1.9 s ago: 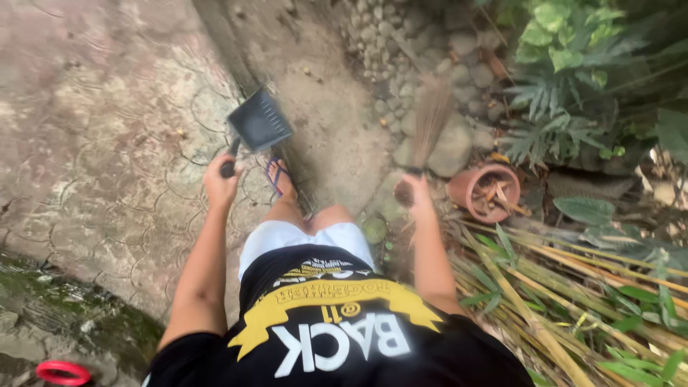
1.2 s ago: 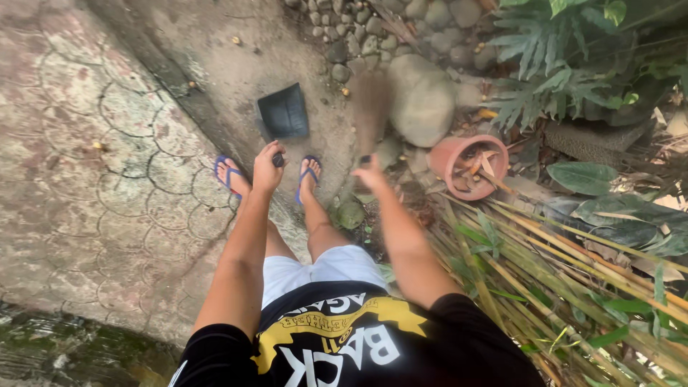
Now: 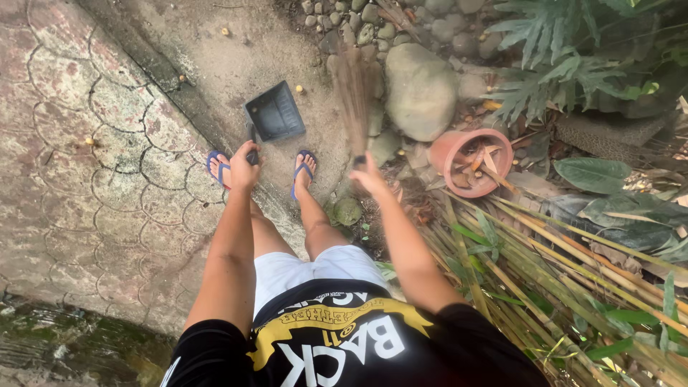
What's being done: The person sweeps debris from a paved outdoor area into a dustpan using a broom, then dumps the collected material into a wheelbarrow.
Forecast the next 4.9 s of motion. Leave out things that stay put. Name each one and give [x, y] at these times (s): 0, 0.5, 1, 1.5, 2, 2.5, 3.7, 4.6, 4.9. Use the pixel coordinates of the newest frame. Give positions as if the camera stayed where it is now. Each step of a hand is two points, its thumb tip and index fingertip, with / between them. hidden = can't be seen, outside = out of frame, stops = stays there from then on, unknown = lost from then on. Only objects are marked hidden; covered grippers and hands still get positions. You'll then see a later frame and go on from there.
dark gray long-handled dustpan: [273, 115] [270, 117] [257, 111] [184, 83] [154, 88] [151, 103] [162, 136] [180, 144] [163, 148]
brown stick broom: [356, 110] [328, 156] [295, 143] outside [211, 78] outside [199, 88] [200, 79] [127, 33]
left hand: [263, 158]/[256, 147] [258, 165]/[247, 151] [244, 153]/[233, 148] [194, 136]/[183, 135] [182, 119]/[170, 119] [199, 147]/[192, 153] [211, 141]/[205, 151] [223, 169]/[221, 177] [233, 182]/[227, 190]
right hand: [351, 177]/[368, 152] [365, 223]/[367, 192] [338, 200]/[339, 174] [285, 75]/[298, 33] [286, 93]/[273, 72] outside [253, 48]/[223, 38] [245, 11]/[215, 20] outside

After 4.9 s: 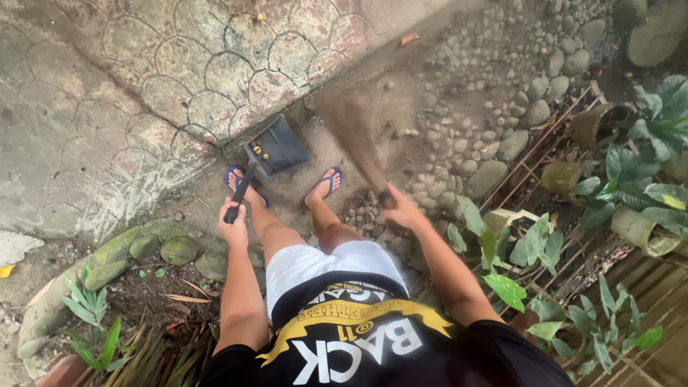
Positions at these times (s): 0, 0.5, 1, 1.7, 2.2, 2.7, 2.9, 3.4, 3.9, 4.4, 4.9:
dark gray long-handled dustpan: [275, 148] [266, 171] [258, 172] [257, 176] [251, 165] [201, 35] [196, 11] outside outside outside outside
brown stick broom: [359, 151] [325, 162] [341, 144] [324, 153] [317, 171] [339, 15] outside [256, 30] [277, 10] [403, 13] [463, 19]
dry orange-brown leaf: [409, 40] [409, 40] [409, 40] [409, 40] [409, 40] [409, 40] [409, 40] [409, 40] [409, 40] [409, 40] [382, 33]
left hand: [243, 206]/[236, 202] [263, 215]/[255, 215] [254, 208]/[245, 207] [255, 212]/[246, 212] [217, 220]/[209, 220] [188, 115]/[178, 114] [185, 64]/[176, 62] [175, 23]/[164, 22] [182, 13]/[170, 10] outside outside
right hand: [384, 218]/[389, 183] [334, 209]/[337, 185] [357, 211]/[368, 178] [353, 219]/[355, 185] [369, 226]/[368, 193] [358, 103]/[370, 81] [327, 48]/[350, 24] [307, 87]/[309, 66] [288, 73]/[306, 53] [407, 100]/[416, 86] [454, 54]/[453, 58]

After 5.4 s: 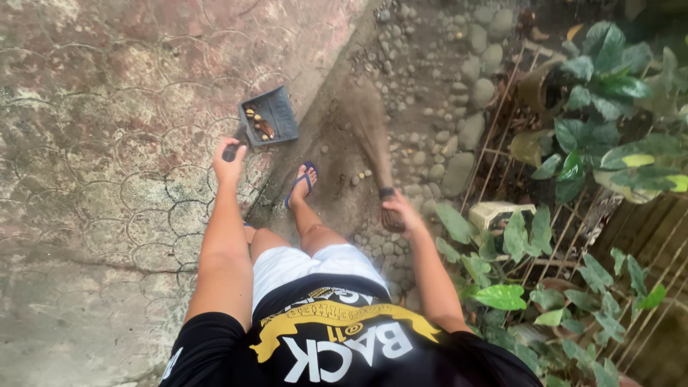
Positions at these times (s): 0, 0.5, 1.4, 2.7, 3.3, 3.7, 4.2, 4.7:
dark gray long-handled dustpan: [268, 119] [292, 117] [309, 109] [308, 114] [301, 123] [292, 125] [283, 119] [272, 123]
brown stick broom: [372, 140] [412, 202] [433, 179] [422, 165] [398, 179] [338, 169] [341, 136] [361, 141]
dry orange-brown leaf: [265, 128] [280, 129] [280, 120] [281, 122] [278, 127] [274, 131] [270, 128] [265, 134]
left hand: [244, 147]/[237, 143] [254, 145]/[247, 139] [270, 139]/[264, 133] [279, 144]/[274, 137] [273, 150]/[268, 141] [266, 151]/[259, 146] [259, 149]/[251, 145] [243, 156]/[234, 151]
right hand: [385, 206]/[388, 189] [415, 202]/[409, 206] [415, 204]/[417, 204] [398, 213]/[410, 200] [386, 237]/[394, 218] [358, 228]/[361, 209] [341, 187]/[344, 171] [362, 209]/[371, 186]

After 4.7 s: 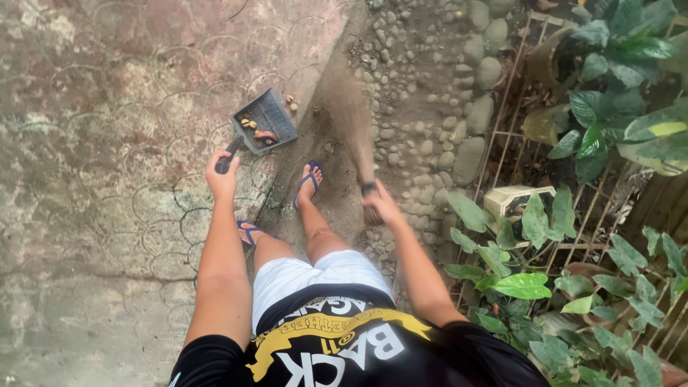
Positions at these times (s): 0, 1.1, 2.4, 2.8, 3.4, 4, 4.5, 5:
dark gray long-handled dustpan: [263, 124] [255, 122] outside outside outside outside outside outside
brown stick broom: [357, 134] [290, 164] outside outside outside outside outside outside
left hand: [237, 160]/[228, 156] [233, 160]/[225, 159] [133, 10]/[122, 12] [102, 5]/[91, 7] outside/[123, 2] [134, 24]/[132, 34] [132, 35]/[129, 45] [142, 39]/[138, 51]
right hand: [363, 204]/[372, 180] [333, 222]/[333, 192] [265, 33]/[273, 14] outside outside outside outside outside

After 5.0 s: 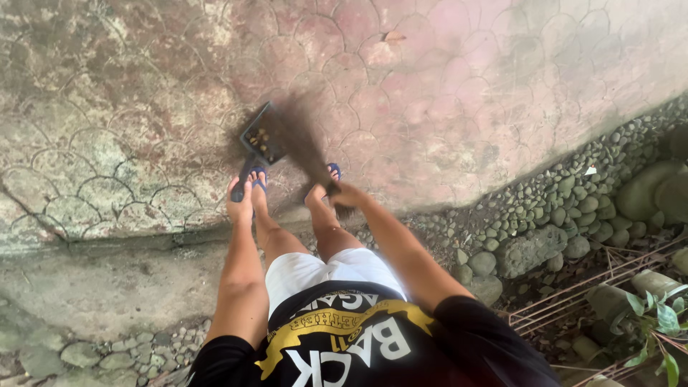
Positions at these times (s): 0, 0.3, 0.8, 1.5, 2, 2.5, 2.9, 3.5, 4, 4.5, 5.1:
dark gray long-handled dustpan: [263, 135] [284, 133] [364, 48] outside outside outside outside outside outside outside [327, 26]
brown stick broom: [305, 151] [343, 154] [471, 93] [428, 42] outside outside outside outside outside outside [395, 2]
dry reddish-brown leaf: [393, 38] [393, 38] [393, 38] [355, 20] [325, 6] [297, 24] [298, 28] [311, 43] [321, 55] [325, 60] [324, 61]
left hand: [248, 181]/[238, 176] [251, 171]/[245, 167] [308, 90]/[300, 85] [347, 9]/[338, 6] [331, 6]/[323, 8] [320, 25]/[312, 32] [319, 29]/[312, 37] [320, 40]/[310, 45] [345, 31]/[335, 32] [349, 43]/[336, 43] [344, 56]/[339, 52]
right hand: [329, 203]/[323, 189] [380, 216]/[373, 190] [451, 159]/[455, 146] [460, 110]/[454, 95] outside outside outside [493, 3]/outside outside outside [476, 16]/[459, 2]

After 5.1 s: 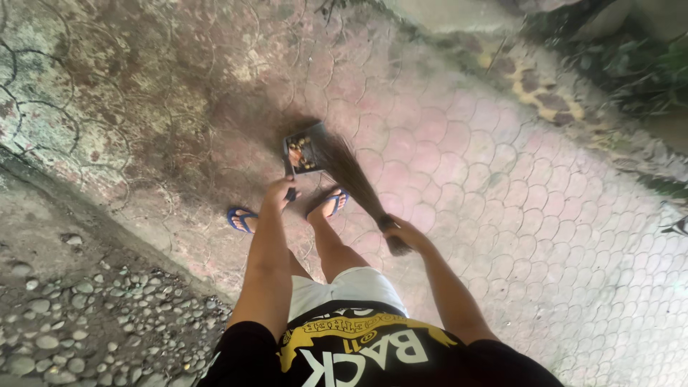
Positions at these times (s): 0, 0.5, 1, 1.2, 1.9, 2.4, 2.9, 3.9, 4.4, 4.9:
dark gray long-handled dustpan: [304, 151] [190, 188] outside outside outside hidden hidden hidden hidden hidden
brown stick broom: [353, 181] [270, 153] outside outside outside hidden hidden hidden hidden hidden
dry reddish-brown leaf: [296, 156] [191, 206] outside outside outside hidden hidden hidden hidden hidden
left hand: [298, 177]/[298, 171] [218, 254]/[222, 254] [43, 226]/[62, 223] outside outside unknown
right hand: [385, 234]/[385, 216] [310, 238]/[312, 213] [96, 137]/[122, 147] outside outside unknown

